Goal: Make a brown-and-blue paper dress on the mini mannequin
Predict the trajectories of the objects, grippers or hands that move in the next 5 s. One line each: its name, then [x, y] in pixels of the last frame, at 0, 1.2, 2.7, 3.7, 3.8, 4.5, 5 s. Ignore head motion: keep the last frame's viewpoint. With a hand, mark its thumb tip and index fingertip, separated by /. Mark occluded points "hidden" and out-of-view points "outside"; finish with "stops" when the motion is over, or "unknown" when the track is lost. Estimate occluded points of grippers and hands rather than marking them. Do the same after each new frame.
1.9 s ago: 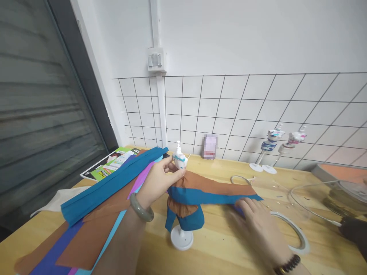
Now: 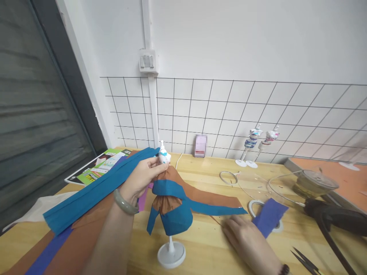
mini mannequin with brown-and-blue paper dress: [169, 196] [172, 204] [183, 211] [189, 206] [189, 206] [191, 205] [193, 206]
left hand: [174, 163]/[173, 159] [175, 167]/[177, 160] [194, 191]/[197, 186] [197, 193]/[203, 180] [197, 192]/[203, 179] [197, 191]/[204, 180] [198, 191]/[207, 177]
right hand: [228, 226]/[229, 235] [295, 189]/[305, 201] [198, 199]/[197, 200] [198, 192]/[196, 196] [199, 193]/[196, 197] [202, 194]/[197, 198] [202, 189]/[201, 193]

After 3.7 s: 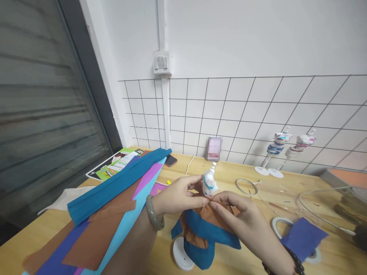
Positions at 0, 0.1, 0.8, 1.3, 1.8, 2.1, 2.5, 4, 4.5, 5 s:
left hand: [210, 204]/[217, 189] [210, 202]/[217, 188] [210, 200]/[219, 189] [211, 201]/[222, 186] [216, 199]/[221, 190] [212, 191]/[214, 185] [207, 180]/[208, 180] [209, 198]/[213, 172] [213, 203]/[216, 171] [212, 201]/[216, 172]
right hand: [211, 202]/[208, 206] [212, 203]/[208, 207] [215, 205]/[209, 209] [216, 199]/[214, 203] [216, 198]/[216, 201] [218, 199]/[218, 191] [215, 208]/[207, 198] [214, 200]/[220, 207] [213, 199]/[216, 205] [216, 203]/[215, 208]

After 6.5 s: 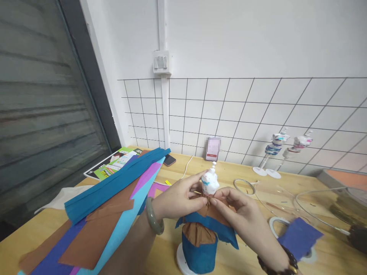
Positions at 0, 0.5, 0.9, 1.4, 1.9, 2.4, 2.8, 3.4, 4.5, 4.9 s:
mini mannequin with brown-and-blue paper dress: [204, 218] [203, 217] [204, 218] [204, 214] [203, 211] [204, 211] [204, 212] [205, 212] [202, 209] [202, 210]
left hand: [208, 201]/[213, 171] [212, 198]/[213, 171] [211, 201]/[207, 166] [209, 199]/[215, 171] [208, 200]/[213, 171] [207, 200]/[214, 173] [209, 201]/[215, 172] [215, 203]/[218, 175] [206, 197]/[207, 164] [205, 198]/[207, 165]

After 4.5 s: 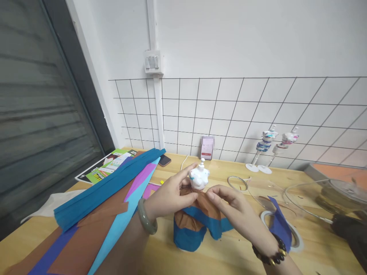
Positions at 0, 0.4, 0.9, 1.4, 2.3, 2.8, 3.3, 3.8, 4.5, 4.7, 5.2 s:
mini mannequin with brown-and-blue paper dress: [194, 208] [194, 208] [195, 210] [197, 210] [197, 211] [195, 209] [211, 221] [213, 226] [200, 210] stops
left hand: [199, 195]/[200, 163] [198, 197]/[200, 164] [200, 199]/[203, 165] [199, 200]/[203, 166] [204, 197]/[198, 162] [200, 197]/[200, 162] [217, 213]/[215, 171] [218, 215]/[219, 174] [204, 198]/[204, 165] stops
right hand: [208, 193]/[205, 201] [208, 199]/[206, 205] [204, 201]/[199, 204] [205, 196]/[203, 200] [205, 196]/[209, 203] [211, 196]/[209, 204] [218, 220]/[215, 219] [218, 217]/[221, 221] [212, 204]/[209, 211] [209, 203]/[205, 208] [209, 197]/[208, 201]

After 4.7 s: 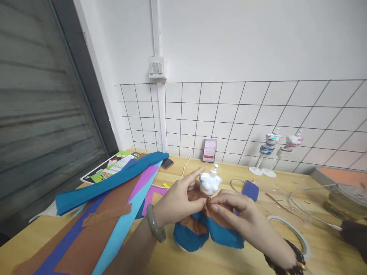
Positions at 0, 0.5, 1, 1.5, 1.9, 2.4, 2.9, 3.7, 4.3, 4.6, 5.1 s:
mini mannequin with brown-and-blue paper dress: [202, 212] [203, 212] [203, 212] [203, 211] [200, 211] [200, 210] [199, 210] [200, 211] [201, 210] [201, 211] [191, 214]
left hand: [206, 201]/[207, 168] [206, 201]/[207, 168] [212, 200]/[209, 169] [210, 198]/[205, 165] [206, 198]/[199, 162] [203, 199]/[202, 164] [203, 198]/[201, 164] [204, 200]/[205, 166] [204, 200]/[203, 165] [210, 202]/[205, 166] [200, 182]/[193, 163]
right hand: [212, 205]/[208, 211] [212, 199]/[211, 203] [212, 196]/[216, 205] [213, 198]/[211, 200] [210, 199]/[215, 207] [210, 199]/[211, 205] [210, 203]/[207, 209] [209, 200]/[207, 204] [208, 200]/[207, 206] [208, 200]/[210, 207] [212, 206]/[208, 187]

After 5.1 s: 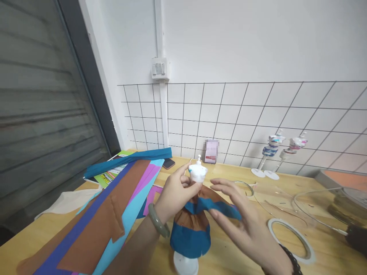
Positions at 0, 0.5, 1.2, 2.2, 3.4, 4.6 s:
mini mannequin with brown-and-blue paper dress: [193, 215] [194, 220] [195, 222] [192, 210] [199, 225] [198, 224]
left hand: [202, 183]/[194, 163] [203, 188]/[196, 172] [205, 192]/[200, 178] [196, 177]/[191, 163] [209, 211]/[209, 176] [203, 206]/[206, 171]
right hand: [214, 207]/[210, 188] [207, 211]/[196, 206] [208, 215]/[199, 211] [207, 228]/[213, 189] [211, 210]/[209, 215] [209, 207]/[207, 213]

